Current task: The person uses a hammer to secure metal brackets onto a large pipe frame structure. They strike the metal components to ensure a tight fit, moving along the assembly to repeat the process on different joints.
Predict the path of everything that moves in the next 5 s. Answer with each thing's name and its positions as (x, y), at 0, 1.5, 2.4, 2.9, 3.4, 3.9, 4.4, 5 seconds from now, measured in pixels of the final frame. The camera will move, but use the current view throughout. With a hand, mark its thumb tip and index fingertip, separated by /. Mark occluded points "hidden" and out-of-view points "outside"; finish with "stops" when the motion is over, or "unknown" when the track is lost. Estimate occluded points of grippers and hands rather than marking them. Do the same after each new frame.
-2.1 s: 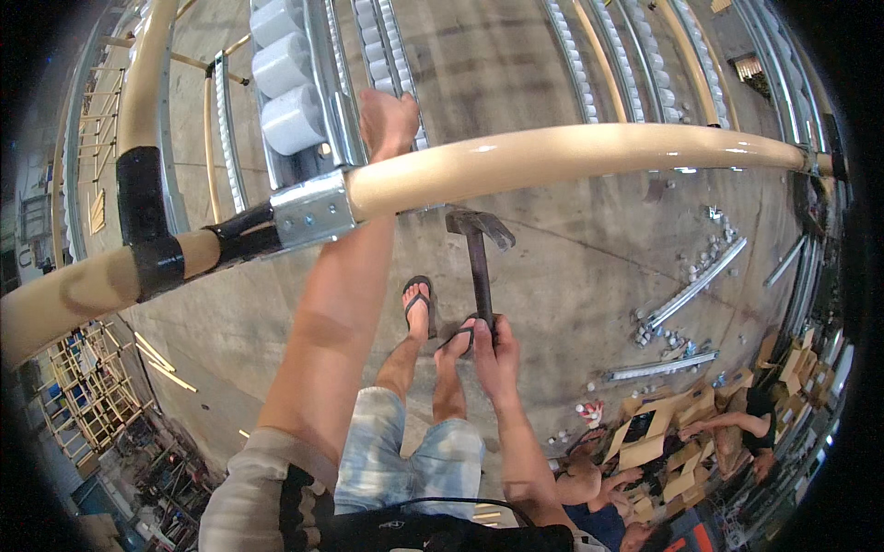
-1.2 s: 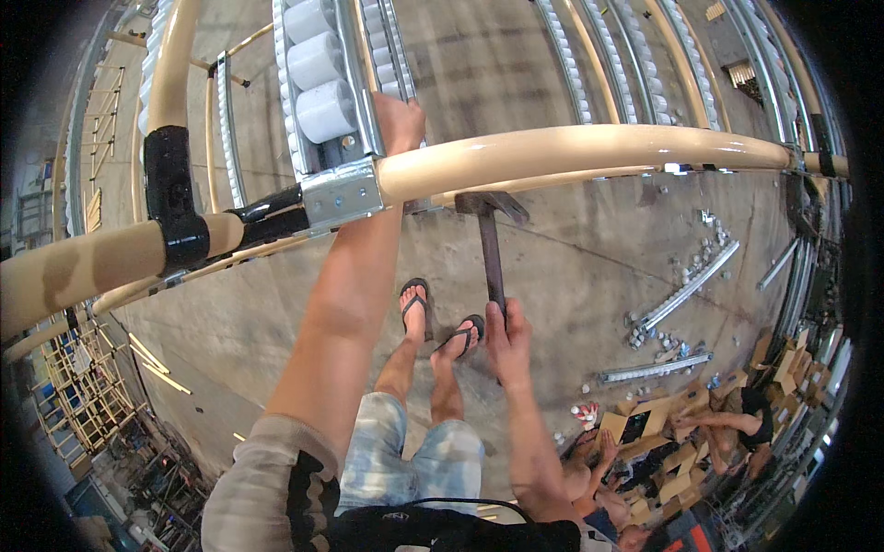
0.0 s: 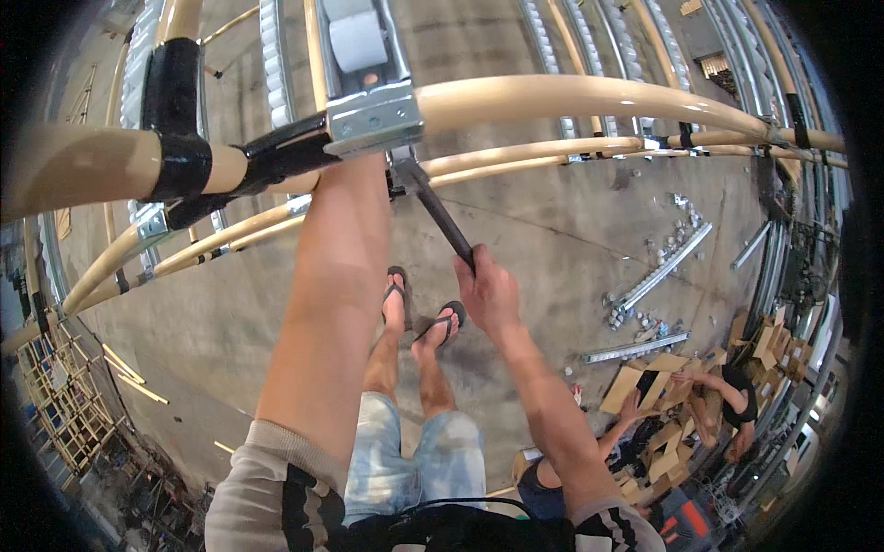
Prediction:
claw hammer with dark handle: (438, 214) (466, 200) (472, 237) (455, 237) (444, 209) (455, 190) (439, 209) (393, 210)
left hand: (385, 84)/(358, 79) (331, 344)/(325, 329) (356, 336)/(344, 322) (348, 252)/(341, 241) (394, 259)/(389, 250) (351, 160)/(358, 150) (412, 133)/(407, 125) (408, 125)/(389, 127)
right hand: (457, 254)/(475, 261) (468, 250)/(485, 254) (477, 281)/(489, 284) (462, 268)/(471, 274) (451, 235)/(462, 241) (466, 213)/(477, 218) (444, 236)/(453, 241) (394, 232)/(403, 237)

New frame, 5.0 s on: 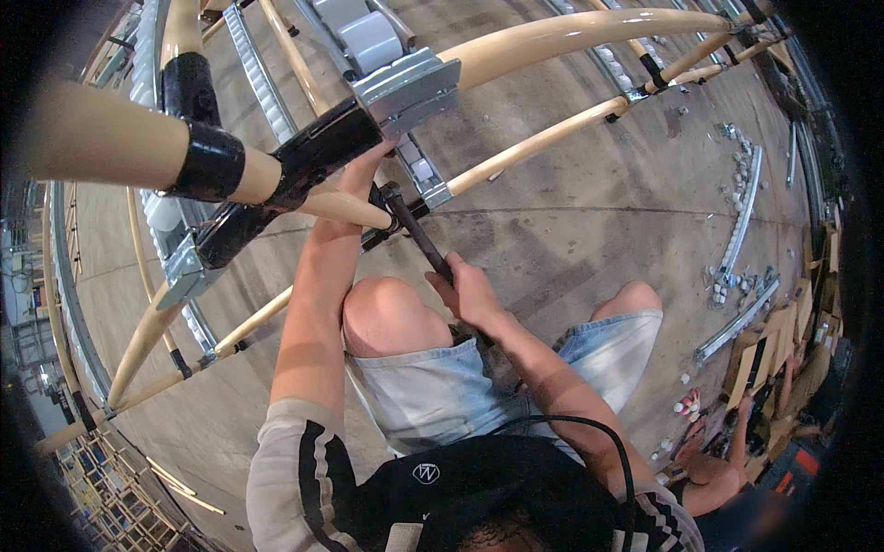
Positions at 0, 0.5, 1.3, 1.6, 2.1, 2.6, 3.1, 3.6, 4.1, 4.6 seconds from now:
claw hammer with dark handle: (421, 240) (434, 232) (477, 211) (481, 209) (480, 202) (472, 225) (476, 228) (479, 222) (476, 222) (474, 229)
left hand: (406, 119)/(383, 134) (415, 119)/(392, 132) (420, 111)/(415, 120) (408, 135)/(405, 142) (402, 151)/(399, 158) (400, 160)/(397, 165) (396, 165)/(394, 169) (396, 161)/(393, 164) stops
right hand: (433, 274)/(449, 278) (446, 269)/(460, 271) (484, 244)/(498, 249) (485, 243)/(500, 248) (489, 239)/(503, 247) (497, 262)/(512, 269) (496, 265)/(511, 272) (495, 261)/(509, 268) stops

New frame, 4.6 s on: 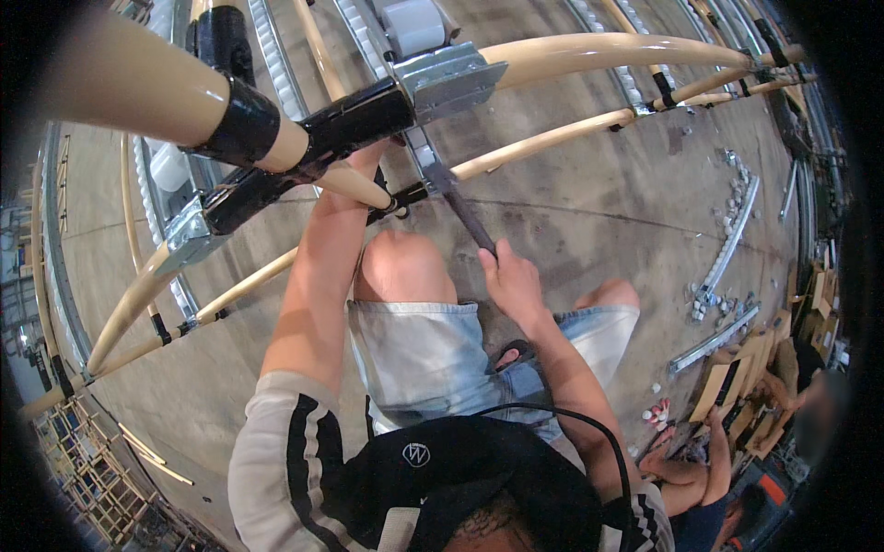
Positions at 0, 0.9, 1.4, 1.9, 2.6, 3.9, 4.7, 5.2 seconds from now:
claw hammer with dark handle: (467, 217) (570, 197) (702, 264) (727, 269) (756, 333) hidden hidden hidden
left hand: (397, 138)/(393, 138) (353, 116)/(351, 94) (618, 183)/(638, 104) (622, 67)/(580, 32) (595, 128)/(571, 45) unknown
right hand: (483, 248)/(498, 255) (577, 233)/(565, 254) (689, 283)/(678, 299) (709, 292)/(698, 306) (741, 357)/(733, 375) unknown

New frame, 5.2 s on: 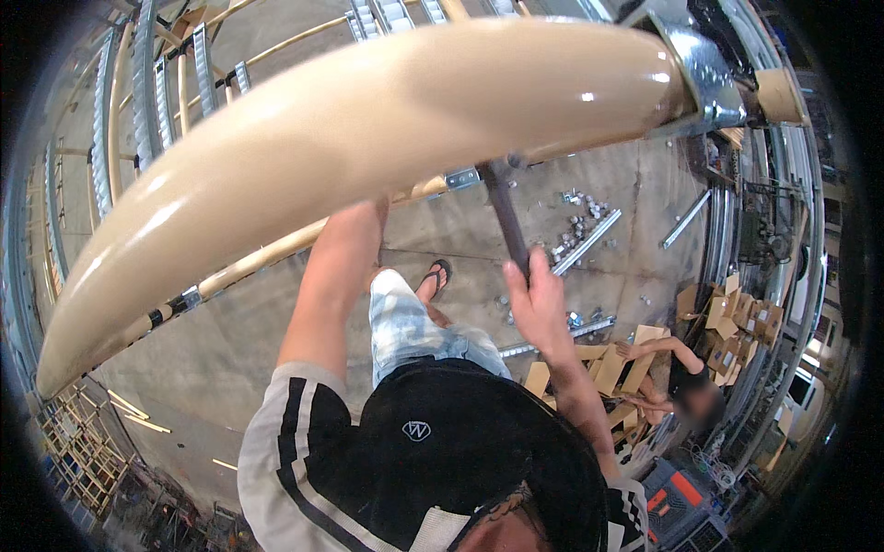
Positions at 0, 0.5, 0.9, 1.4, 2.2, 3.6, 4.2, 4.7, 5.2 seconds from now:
claw hammer with dark handle: (506, 217) (515, 226) (510, 231) (520, 212) (516, 222) (469, 235) (458, 246) (479, 245) (472, 234)
left hand: (434, 102)/(437, 103) (437, 89)/(440, 95) (432, 92)/(436, 101) (432, 70)/(435, 84) (427, 73)/(429, 87) (415, 75)/(421, 87) (424, 82)/(430, 92) (407, 76)/(406, 86) (422, 83)/(422, 87)
right hand: (509, 270)/(524, 272) (516, 279)/(524, 285) (516, 273)/(526, 282) (531, 274)/(538, 281) (527, 271)/(534, 277) (487, 290)/(503, 294) (486, 292)/(502, 295) (495, 294)/(509, 296) (488, 294)/(507, 279)

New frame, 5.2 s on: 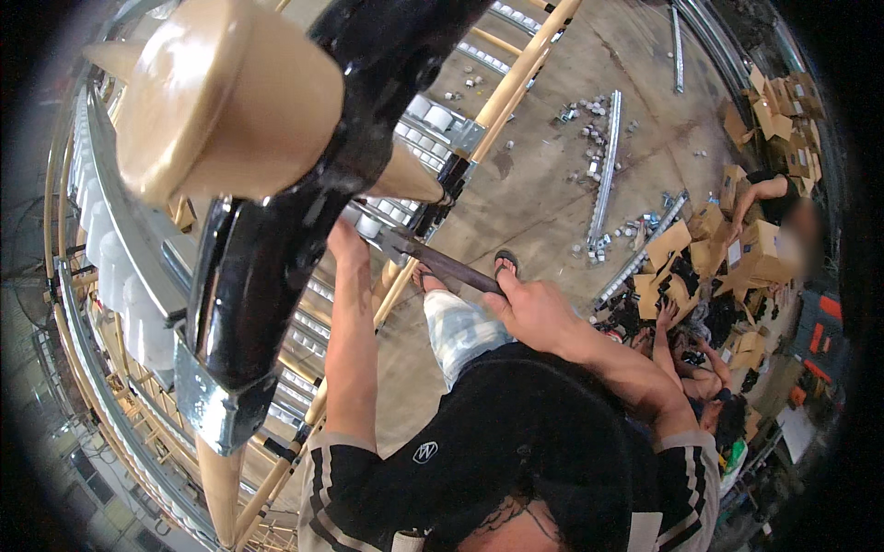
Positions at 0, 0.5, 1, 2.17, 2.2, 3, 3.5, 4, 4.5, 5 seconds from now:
claw hammer with dark handle: (446, 265) (442, 274) (431, 290) (521, 234) (531, 231) (538, 261) (518, 295) (447, 281) (442, 267) (443, 268)
left hand: (323, 187)/(331, 181) (326, 191)/(331, 182) (325, 198)/(332, 188) (327, 169)/(338, 172) (328, 167)/(339, 172) (429, 324)/(413, 319) (377, 248)/(385, 254) (379, 195)/(387, 196) (385, 198)/(387, 201) (386, 199)/(388, 201)
right hand: (491, 304)/(505, 277) (484, 306)/(504, 294) (480, 314)/(500, 300) (553, 274)/(566, 282) (561, 274)/(572, 282) (566, 290)/(576, 289) (531, 324)/(541, 323) (467, 294)/(475, 288) (459, 283)/(465, 275) (461, 283)/(468, 277)

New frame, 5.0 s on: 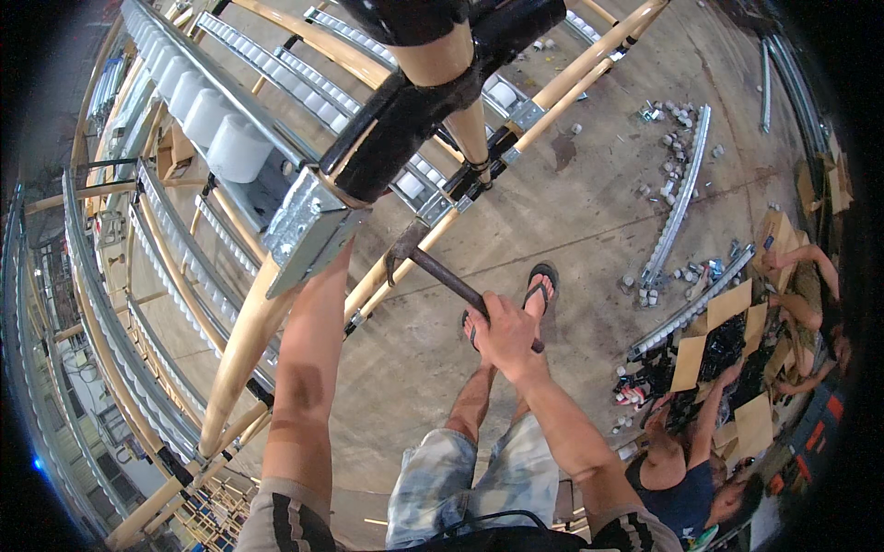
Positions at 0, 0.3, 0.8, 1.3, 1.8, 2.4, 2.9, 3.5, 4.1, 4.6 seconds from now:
claw hammer with dark handle: (450, 280) (442, 283) (442, 284) (449, 280) (449, 277) (428, 272) (440, 276) (453, 266) (443, 261) (449, 252)
left hand: (381, 151)/(386, 157) (380, 152)/(383, 158) (377, 153)/(381, 159) (378, 150)/(383, 153) (379, 149)/(381, 155) (381, 145)/(387, 159) (382, 147)/(392, 147) (389, 137)/(398, 139) (379, 142)/(385, 142) (386, 139)/(397, 145)
right hand: (472, 310)/(486, 305) (469, 314)/(482, 306) (467, 315)/(480, 304) (473, 312)/(486, 303) (471, 308)/(484, 299) (444, 319)/(459, 319) (460, 322)/(475, 323) (467, 314)/(480, 319) (468, 315)/(485, 319) (469, 309)/(489, 311)

